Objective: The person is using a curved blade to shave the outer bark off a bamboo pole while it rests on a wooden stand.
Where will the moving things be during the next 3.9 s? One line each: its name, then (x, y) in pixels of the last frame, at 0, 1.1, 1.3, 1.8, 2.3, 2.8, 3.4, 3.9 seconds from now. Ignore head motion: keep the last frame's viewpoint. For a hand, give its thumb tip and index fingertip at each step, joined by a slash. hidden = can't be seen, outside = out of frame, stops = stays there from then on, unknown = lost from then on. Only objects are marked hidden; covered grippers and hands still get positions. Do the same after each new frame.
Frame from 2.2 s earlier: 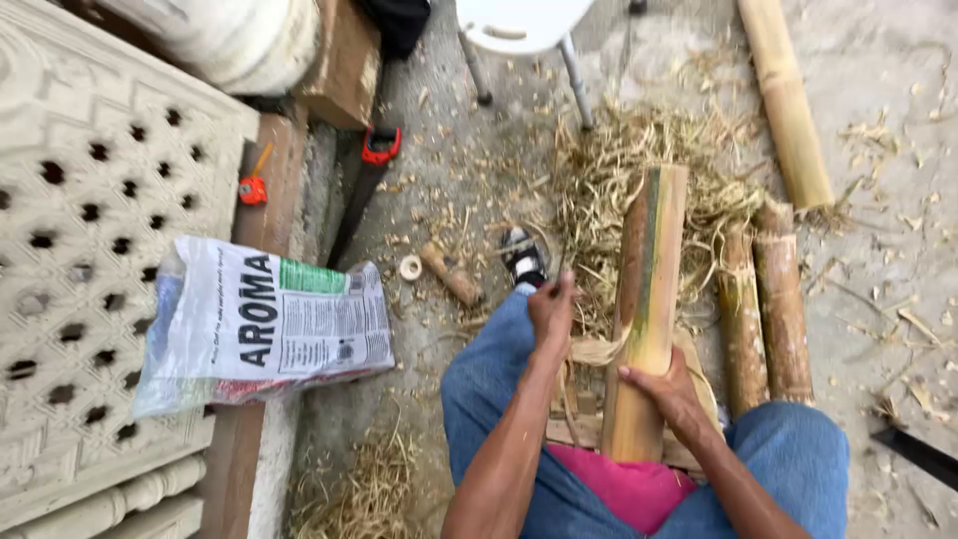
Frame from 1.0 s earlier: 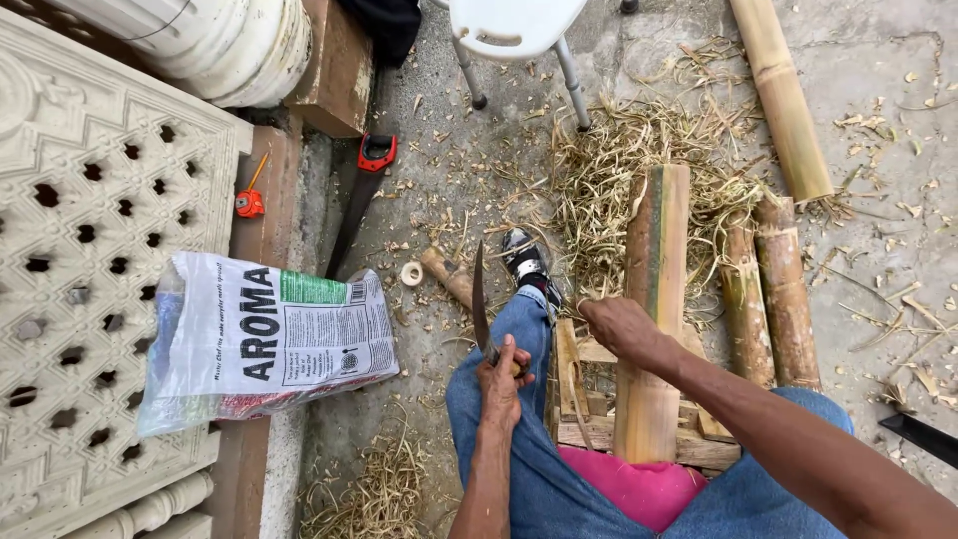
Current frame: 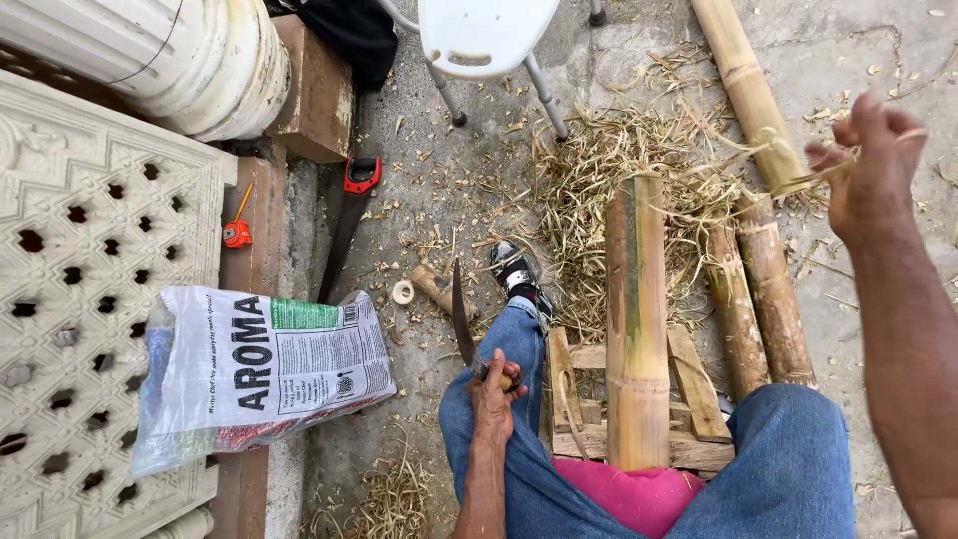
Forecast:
curved metal blade: (460, 319) (630, 404) (630, 370) (630, 294) (636, 191) (645, 369) (635, 203) (645, 339)
left hand: (499, 352)/(506, 371) (592, 372)/(576, 384) (588, 334)/(574, 348) (586, 260)/(575, 277) (590, 176)/(581, 194) (601, 327)/(593, 338) (591, 184)/(587, 194) (597, 312)/(592, 318)
right hand: (864, 108)/(872, 121) (699, 358)/(688, 393) (700, 326)/(686, 358) (706, 248)/(693, 284) (707, 137)/(702, 174) (724, 336)/(709, 368) (708, 146)/(698, 183) (712, 297)/(702, 325)

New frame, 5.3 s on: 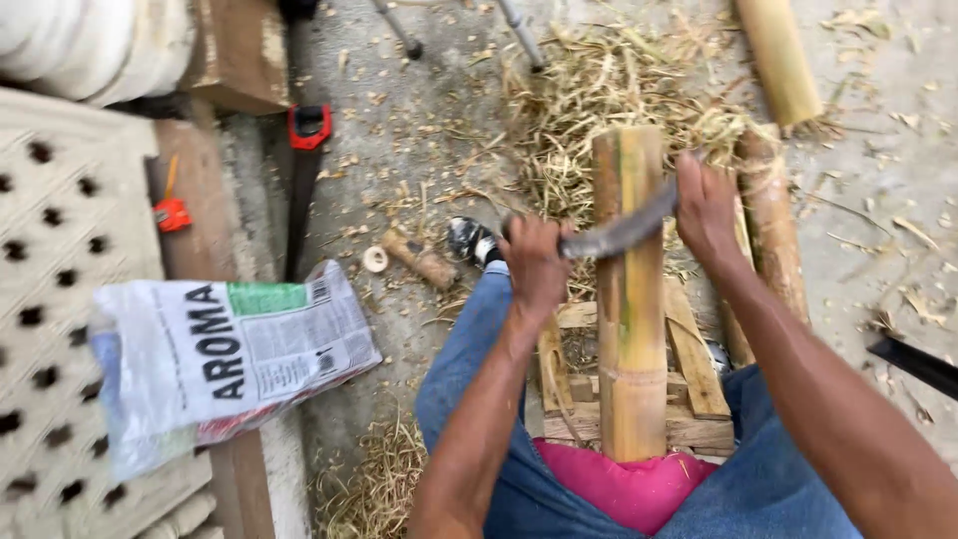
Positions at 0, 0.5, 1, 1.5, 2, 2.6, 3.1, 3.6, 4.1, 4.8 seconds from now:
curved metal blade: (617, 234) (611, 358) (606, 291) (597, 192) (606, 183) (607, 367) (601, 279) (602, 166) (619, 314) (603, 165)
left hand: (568, 229)/(559, 239) (558, 335)/(546, 352) (548, 270)/(541, 289) (540, 176)/(536, 192) (555, 193)/(551, 204) (563, 343)/(555, 358) (552, 257)/(545, 274) (555, 154)/(548, 169) (569, 287)/(562, 300) (553, 138)/(544, 161)
right hand: (687, 157)/(681, 201) (673, 308)/(675, 334) (662, 234)/(659, 251) (669, 115)/(665, 157) (674, 96)/(670, 141) (665, 317)/(669, 337) (663, 212)/(660, 244) (677, 73)/(669, 116) (691, 254)/(689, 292) (685, 91)/(675, 131)

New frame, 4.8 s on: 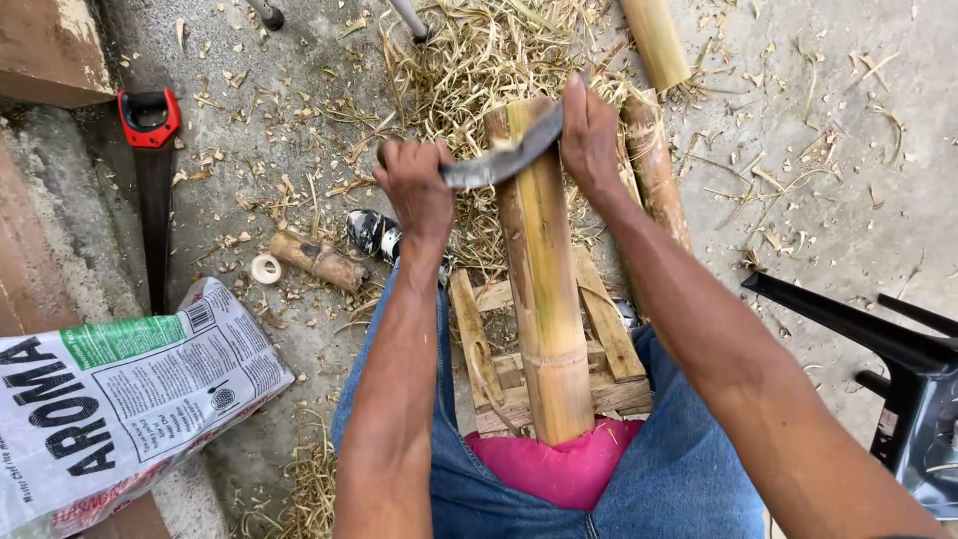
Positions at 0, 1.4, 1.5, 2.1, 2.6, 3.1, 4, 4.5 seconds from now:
curved metal blade: (503, 165) (487, 101) (452, 134) (466, 195) (550, 346) (545, 331) (535, 237) (541, 297)
partly shaved bamboo pole: (543, 273) (543, 273) (543, 273) (543, 294) (543, 280) stops
left hand: (445, 139)/(440, 165) (463, 135)/(464, 160) (480, 178)/(487, 196) (495, 246)/(505, 258) (498, 330)/(484, 353) (500, 288)/(491, 309) (490, 204)/(478, 220) (498, 261)/(487, 277)
right hand: (576, 80)/(572, 123) (600, 58)/(589, 82) (573, 165)/(592, 159) (557, 362)/(554, 311) (632, 310)/(604, 322) (610, 279)/(602, 315) (610, 181)/(595, 216) (609, 251)/(594, 283)

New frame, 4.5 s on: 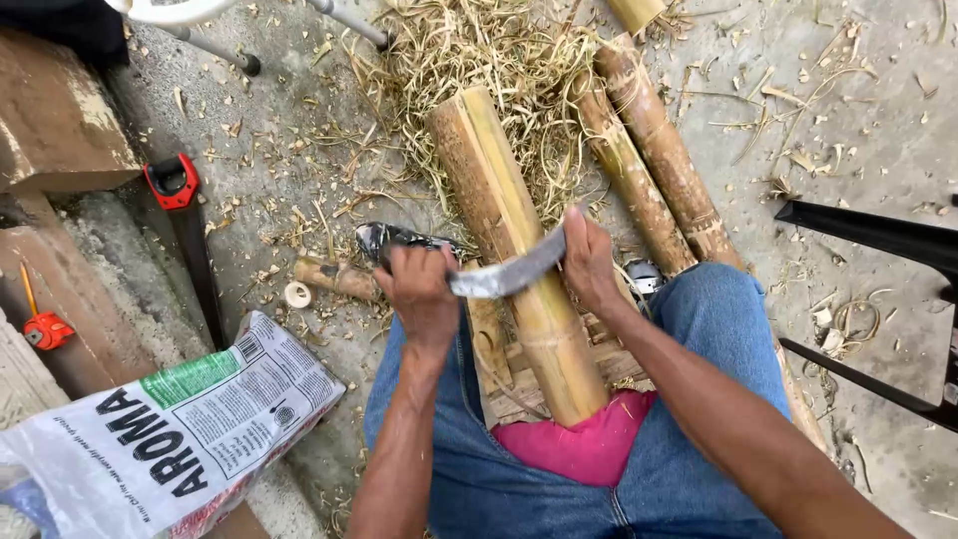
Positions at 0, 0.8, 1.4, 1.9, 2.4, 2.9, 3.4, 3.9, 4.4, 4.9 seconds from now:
curved metal blade: (509, 275) (506, 253) (482, 192) (473, 164) (515, 296) (437, 95) (526, 336) (477, 235) (430, 96) (520, 330)
left hand: (451, 250)/(445, 267) (451, 224)/(444, 243) (418, 155)/(412, 178) (415, 156)/(416, 171) (458, 280)/(453, 300) (380, 95)/(375, 106) (469, 315)/(467, 330) (420, 222)/(422, 247) (375, 104)/(378, 121) (464, 317)/(465, 333)
right hand: (574, 212)/(569, 248) (572, 184)/(569, 219) (554, 125)/(544, 166) (528, 77)/(528, 123) (566, 226)/(572, 259) outside/(496, 33) (575, 263)/(581, 289) (522, 149)/(533, 183) outside/(487, 34) (556, 259)/(572, 279)

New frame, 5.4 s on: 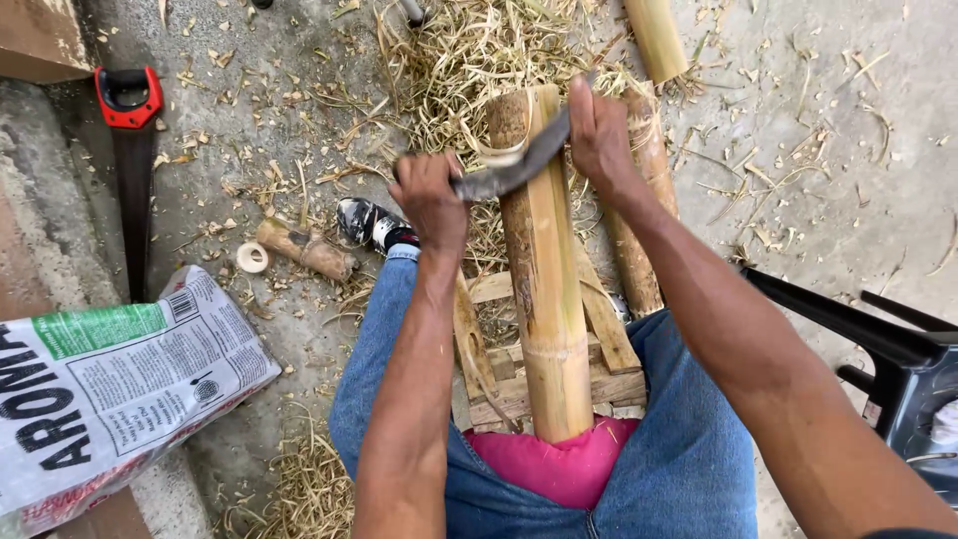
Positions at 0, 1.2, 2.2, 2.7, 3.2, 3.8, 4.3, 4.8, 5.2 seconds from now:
curved metal blade: (512, 175) (504, 141) (526, 191) (540, 274) (538, 251) (546, 260) (537, 242) (520, 71) (400, 239)
left hand: (458, 153)/(453, 170) (450, 135)/(450, 153) (469, 175)/(468, 184) (491, 250)/(484, 267) (488, 221)/(481, 242) (498, 230)/(493, 245) (488, 204)/(477, 226) (460, 85)/(456, 117) (439, 301)/(441, 315)
right hand: (582, 81)/(582, 129) (563, 49)/(560, 88) (594, 114)/(588, 161) (610, 217)/(607, 252) (609, 194)/(602, 230) (617, 210)/(605, 243) (616, 191)/(599, 226) (604, 59)/(579, 91) (525, 336)/(592, 275)

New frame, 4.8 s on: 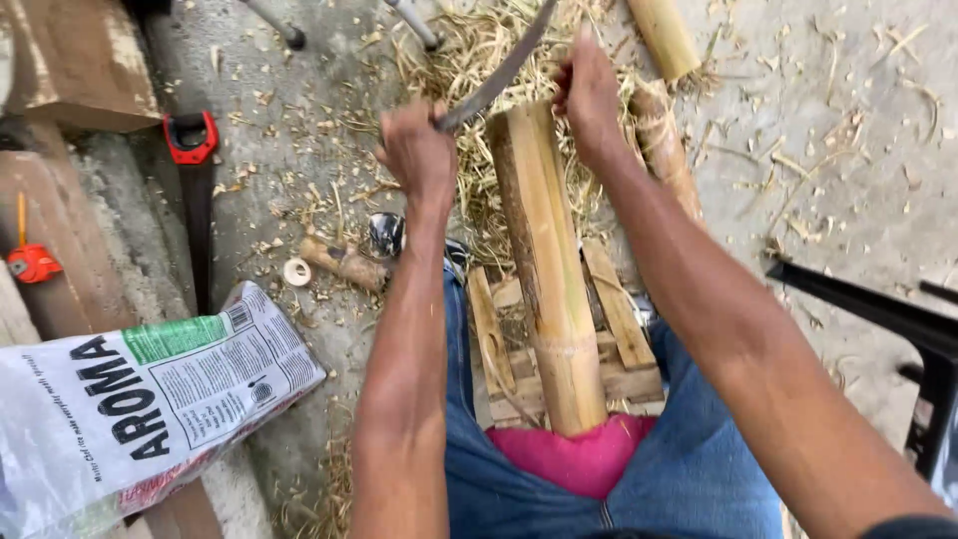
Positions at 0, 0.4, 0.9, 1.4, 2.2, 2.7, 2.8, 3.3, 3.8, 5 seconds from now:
curved metal blade: (497, 82) (394, 254) (446, 270) (460, 300) (526, 328) (496, 226) (485, 168) (537, 321) (512, 253) (517, 247)
partly shaved bamboo pole: (548, 269) (544, 265) (532, 271) (535, 284) (535, 272) stops
left hand: (440, 102)/(439, 133) (435, 312)/(439, 325) (493, 302)/(507, 311) (489, 331)/(507, 341) (476, 307)/(465, 325) (441, 201)/(437, 219) (427, 149)/(424, 171) (484, 295)/(480, 310) (457, 218)/(449, 238) (459, 213)/(451, 233)
right hand: (578, 61)/(559, 95) (520, 344)/(587, 278) (504, 340)/(566, 287) (520, 358)/(538, 312) (583, 270)/(579, 301) (562, 151)/(561, 191) (552, 89)/(553, 127) (604, 268)/(600, 301) (586, 187)/(581, 221) (589, 186)/(585, 224)

